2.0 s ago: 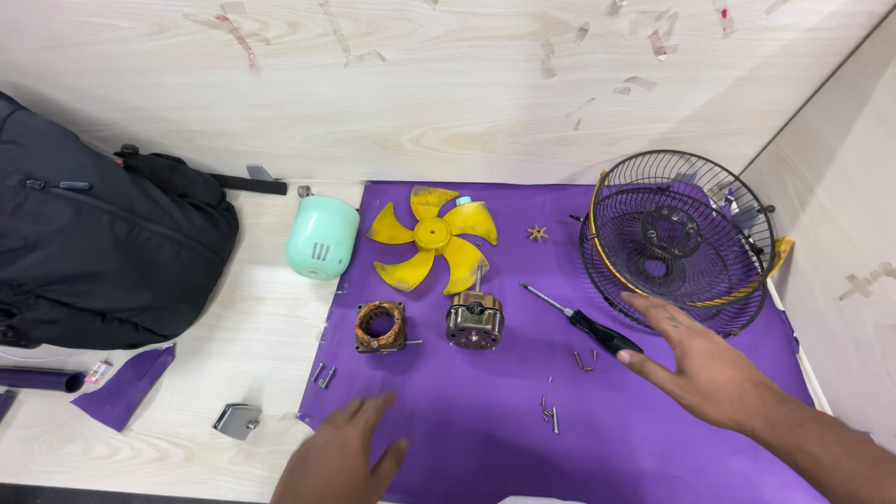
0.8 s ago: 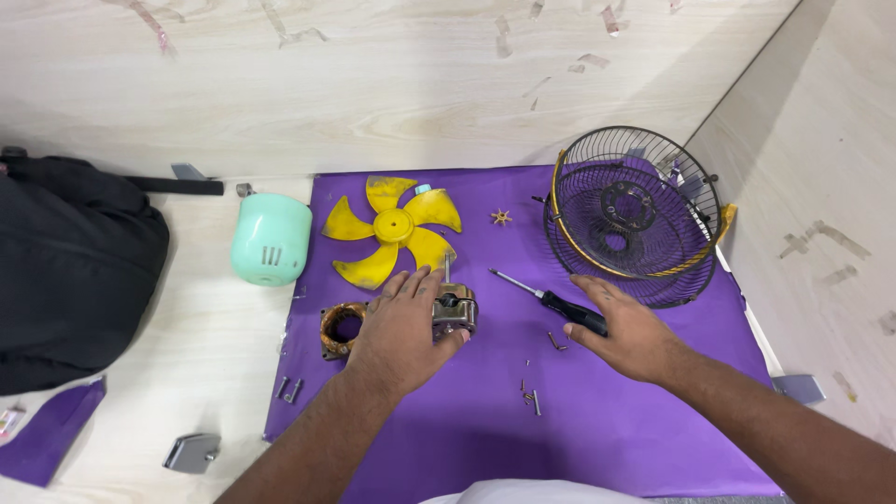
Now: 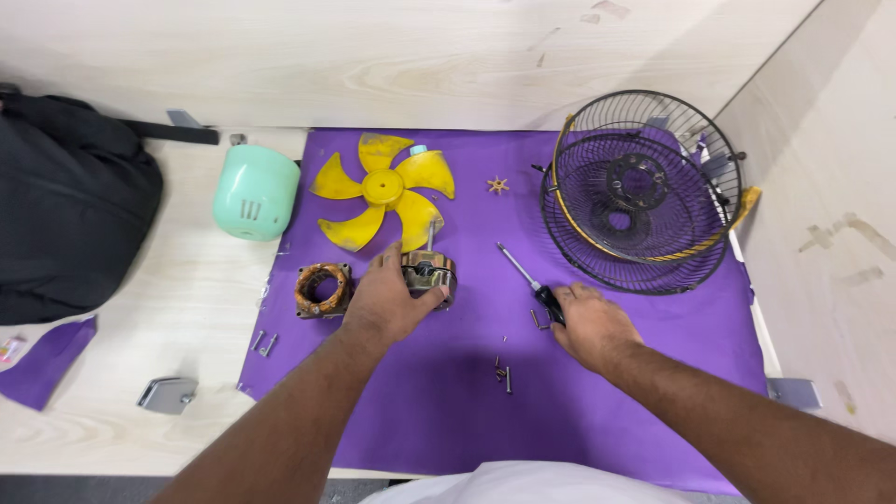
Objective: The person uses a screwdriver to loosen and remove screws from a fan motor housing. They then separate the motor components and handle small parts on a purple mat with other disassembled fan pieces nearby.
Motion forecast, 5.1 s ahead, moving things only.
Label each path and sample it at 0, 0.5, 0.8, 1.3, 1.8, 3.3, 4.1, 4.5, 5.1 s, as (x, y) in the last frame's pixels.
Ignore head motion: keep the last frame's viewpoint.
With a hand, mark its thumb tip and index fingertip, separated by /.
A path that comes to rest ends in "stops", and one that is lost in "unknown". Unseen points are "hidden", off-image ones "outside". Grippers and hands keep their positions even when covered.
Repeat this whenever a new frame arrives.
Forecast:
metal fan motor housing with shaft: (428, 276) (443, 297) (484, 280) (498, 290) (512, 297) (468, 310) (475, 325) (464, 324) (447, 318)
black-handled screwdriver: (543, 295) (538, 286) (542, 286) (554, 273) (568, 265) (550, 305) (543, 298) (533, 295) (521, 282)
left hand: (444, 293)/(396, 243) (459, 316)/(435, 287) (497, 292)/(463, 265) (485, 285)/(456, 276) (435, 270)/(447, 271) (474, 302)/(430, 283) (477, 332)/(445, 295) (463, 326)/(442, 289) (436, 316)/(423, 283)
right hand: (558, 329)/(560, 297) (534, 306)/(542, 317) (519, 276)/(507, 298) (518, 282)/(519, 285) (536, 277)/(523, 275) (538, 324)/(532, 317) (537, 316)/(527, 308) (533, 297)/(518, 298) (515, 295)/(513, 275)

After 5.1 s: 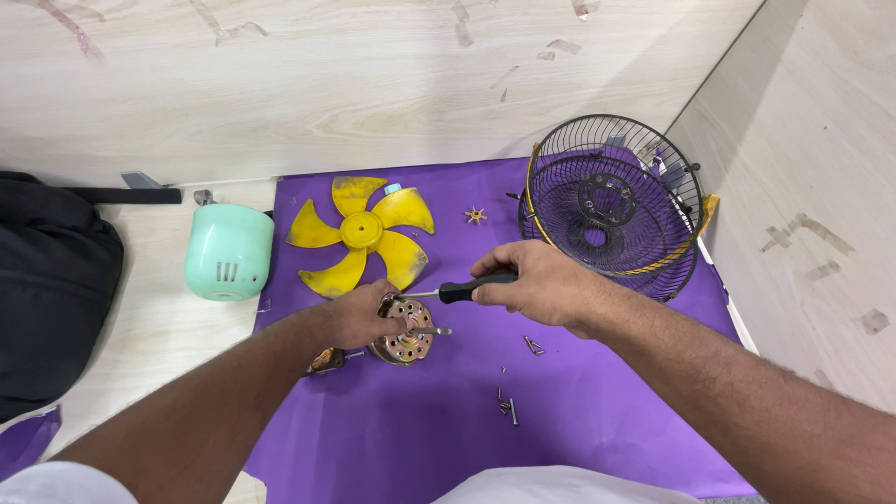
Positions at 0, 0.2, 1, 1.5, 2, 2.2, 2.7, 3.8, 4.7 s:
metal fan motor housing with shaft: (403, 332) (400, 334) (405, 336) (404, 338) (403, 347) stops
left hand: (407, 328)/(392, 296) (405, 330)/(387, 302) (409, 330)/(388, 304) (413, 336)/(393, 301) (412, 346)/(391, 309) stops
right hand: (477, 300)/(475, 280) (465, 303)/(462, 282) (467, 277)/(465, 288) (473, 281)/(476, 282) (473, 286)/(480, 279) (479, 255)/(474, 298) (462, 274)/(461, 273) (463, 281)/(466, 246) (467, 273)/(466, 244)

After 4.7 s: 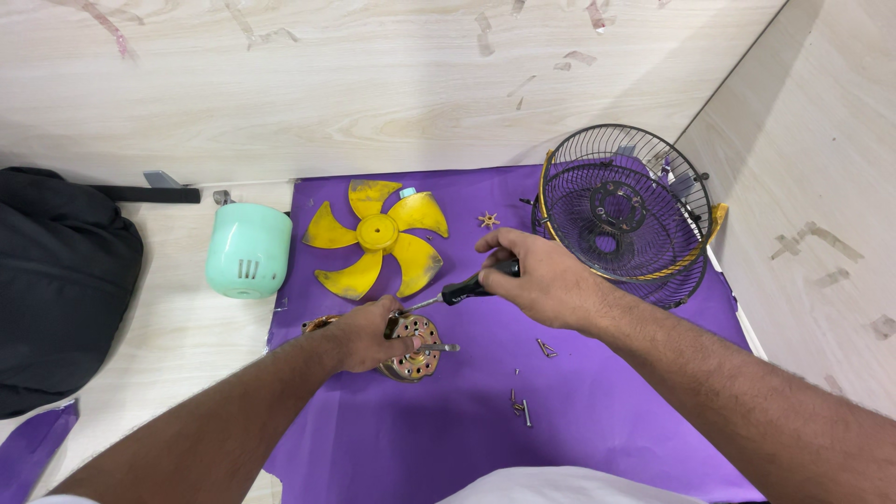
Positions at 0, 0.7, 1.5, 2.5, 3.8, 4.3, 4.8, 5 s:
right hand: (480, 276)/(480, 248) (482, 258)/(496, 265) (489, 271)/(494, 271) (479, 290)/(487, 270) (483, 263)/(481, 255) (488, 262)/(496, 275) (494, 262)/(491, 270) (486, 285)/(486, 263)

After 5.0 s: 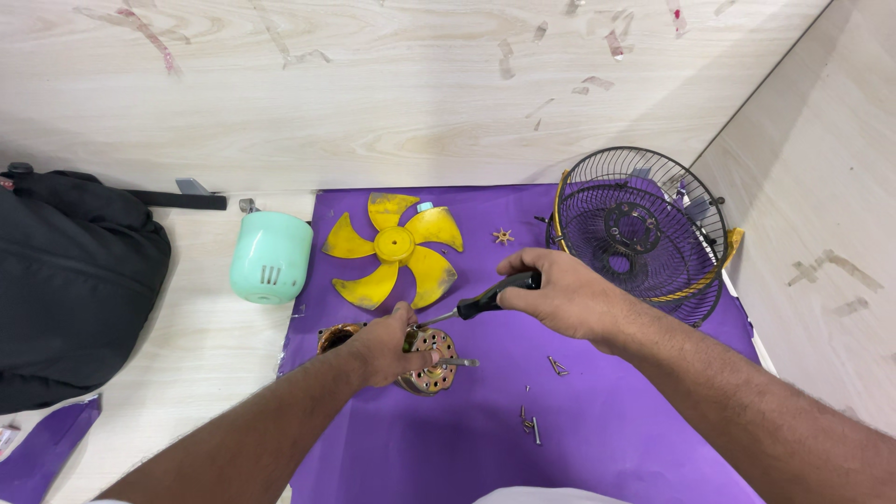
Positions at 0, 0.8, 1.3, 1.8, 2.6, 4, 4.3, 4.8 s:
right hand: (503, 299)/(503, 278) (516, 262)/(523, 293) (518, 276)/(514, 290) (512, 285)/(514, 263) (509, 254)/(511, 301) (500, 292)/(518, 307) (511, 274)/(523, 303) (506, 276)/(519, 295)

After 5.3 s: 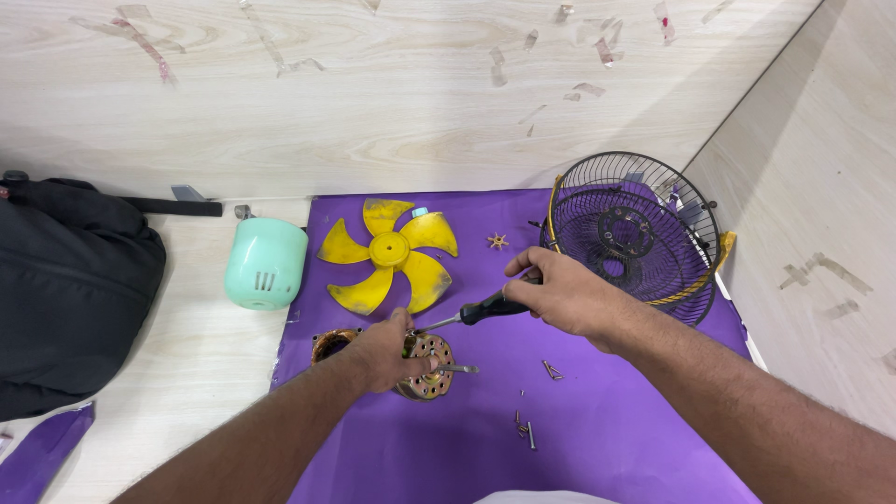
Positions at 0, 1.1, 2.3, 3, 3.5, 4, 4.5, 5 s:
right hand: (504, 291)/(508, 282) (501, 299)/(507, 292) (513, 279)/(508, 280) (503, 289)/(507, 283) (497, 293)/(501, 283) (497, 294)/(510, 293) (488, 294)/(508, 293) (502, 305)/(510, 307)

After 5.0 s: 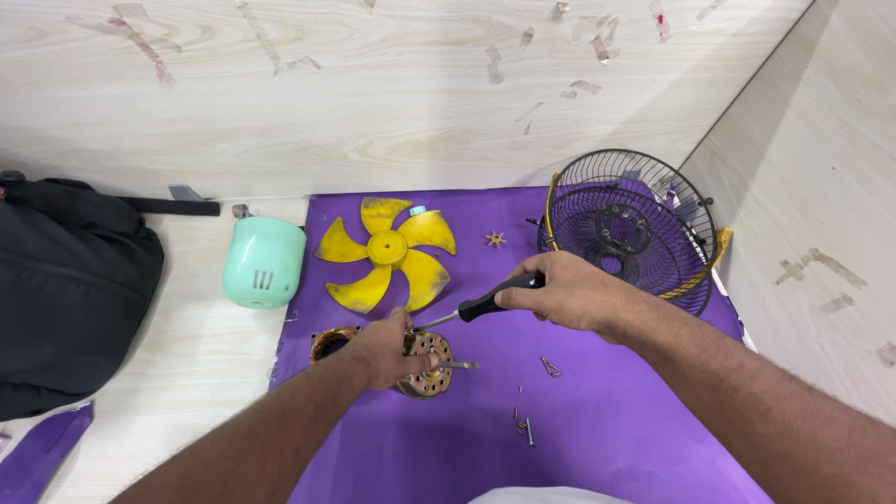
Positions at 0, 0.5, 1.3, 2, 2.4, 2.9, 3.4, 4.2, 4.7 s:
right hand: (501, 303)/(509, 304) (507, 281)/(509, 286) (508, 280)/(506, 279) (512, 279)/(507, 288) (519, 268)/(507, 279) (521, 265)/(520, 305) (509, 284)/(510, 273) (511, 283)/(513, 280) (512, 293)/(509, 287)

